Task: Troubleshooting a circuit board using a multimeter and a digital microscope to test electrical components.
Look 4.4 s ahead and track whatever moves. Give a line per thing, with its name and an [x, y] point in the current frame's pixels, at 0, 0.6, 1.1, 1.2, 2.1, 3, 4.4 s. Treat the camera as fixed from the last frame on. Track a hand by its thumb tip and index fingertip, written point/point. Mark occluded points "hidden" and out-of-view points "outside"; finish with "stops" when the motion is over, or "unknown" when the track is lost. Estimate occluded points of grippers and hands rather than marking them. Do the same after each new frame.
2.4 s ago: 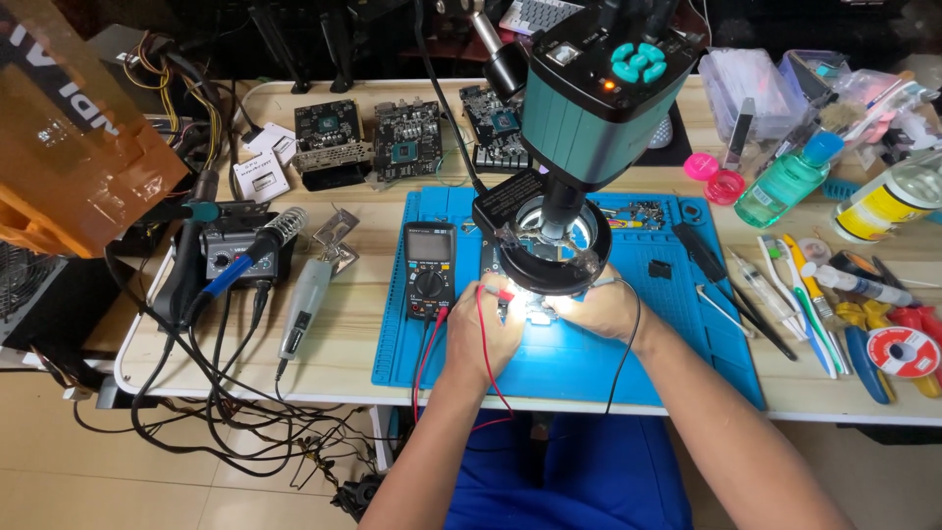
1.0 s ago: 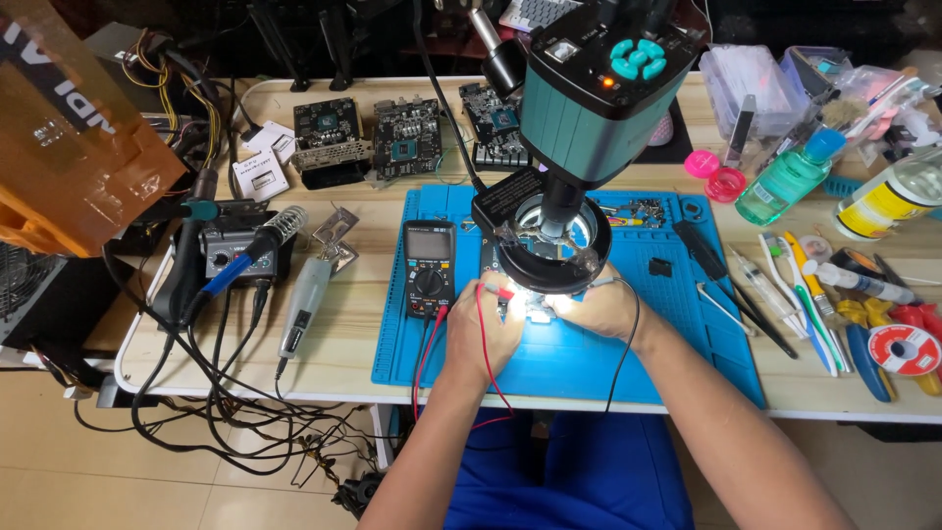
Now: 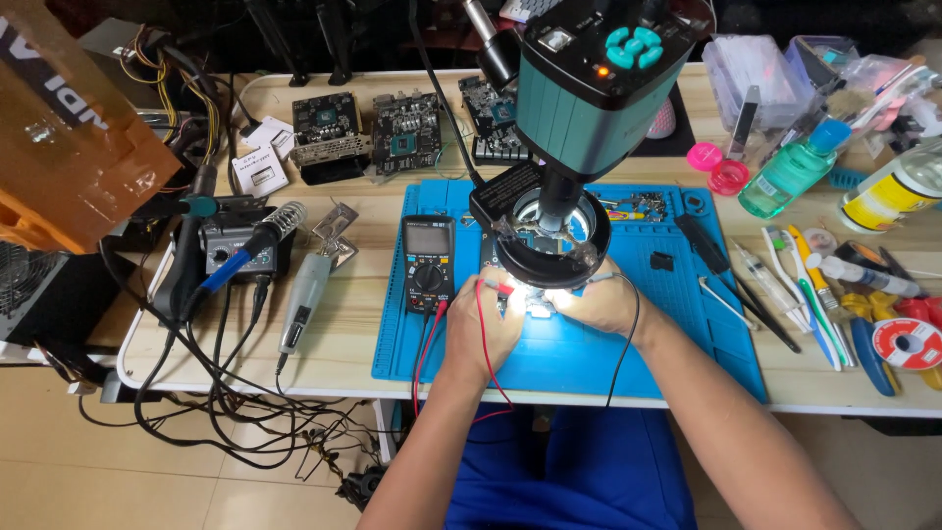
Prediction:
red multimeter probe: [496, 286] [448, 308] [467, 312] [469, 312] [470, 312] [476, 305] [465, 310]
left hand: [516, 296]/[508, 291] [470, 295]/[470, 293] [488, 306]/[484, 304] [488, 308]/[485, 303] [489, 309]/[483, 305] [497, 303]/[492, 298] [486, 305]/[483, 304]
right hand: [529, 278]/[536, 273] [536, 288]/[547, 289] [533, 281]/[542, 281] stops

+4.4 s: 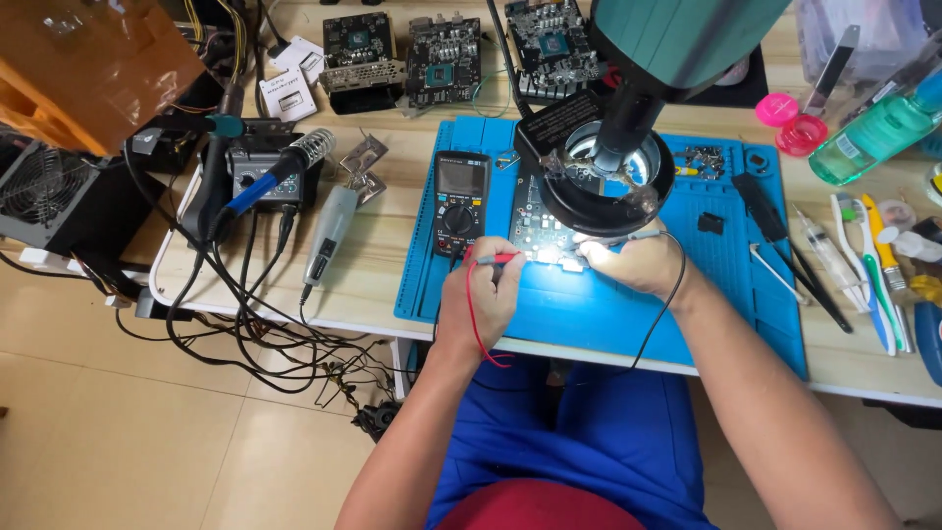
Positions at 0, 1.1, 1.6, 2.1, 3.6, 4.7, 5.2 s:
red multimeter probe: [496, 259] [515, 265] stops
black multimeter probe: [639, 237] [639, 238] [641, 239] [642, 239] [642, 240] [762, 353] hidden
left hand: [519, 255]/[515, 254] [539, 264]/[534, 257] stops
right hand: [571, 237]/[580, 230] [569, 242]/[578, 235] [570, 242]/[579, 229] [574, 243]/[580, 233] [573, 246]/[581, 234] [711, 302]/[695, 299] unknown

